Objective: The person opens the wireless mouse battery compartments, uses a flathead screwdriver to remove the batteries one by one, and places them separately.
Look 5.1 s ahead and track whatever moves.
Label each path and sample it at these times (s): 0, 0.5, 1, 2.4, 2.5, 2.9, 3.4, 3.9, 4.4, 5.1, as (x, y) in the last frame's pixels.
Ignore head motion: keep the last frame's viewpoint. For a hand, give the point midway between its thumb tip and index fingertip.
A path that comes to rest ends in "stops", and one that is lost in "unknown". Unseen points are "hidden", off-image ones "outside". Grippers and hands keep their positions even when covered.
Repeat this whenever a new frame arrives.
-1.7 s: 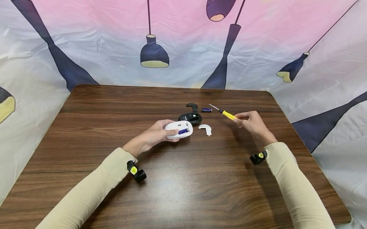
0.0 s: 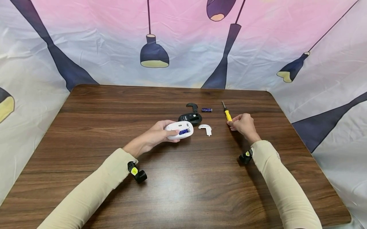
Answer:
blue AA battery: (185, 132) (184, 131) (184, 130) (185, 131) (185, 131) (185, 131) (184, 131) (184, 131) (185, 130) (191, 128)
right hand: (225, 123) (229, 120) (221, 124) (185, 129) (184, 130) (184, 131) (183, 130) (184, 129) (185, 128) (191, 125)

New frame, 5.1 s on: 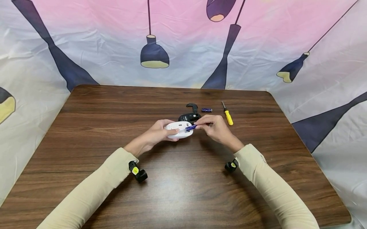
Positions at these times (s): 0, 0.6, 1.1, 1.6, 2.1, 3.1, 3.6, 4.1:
blue AA battery: (191, 128) (204, 121) (210, 122) (215, 122) (217, 123) stops
right hand: (191, 126) (204, 120) (209, 121) (215, 122) (218, 122) stops

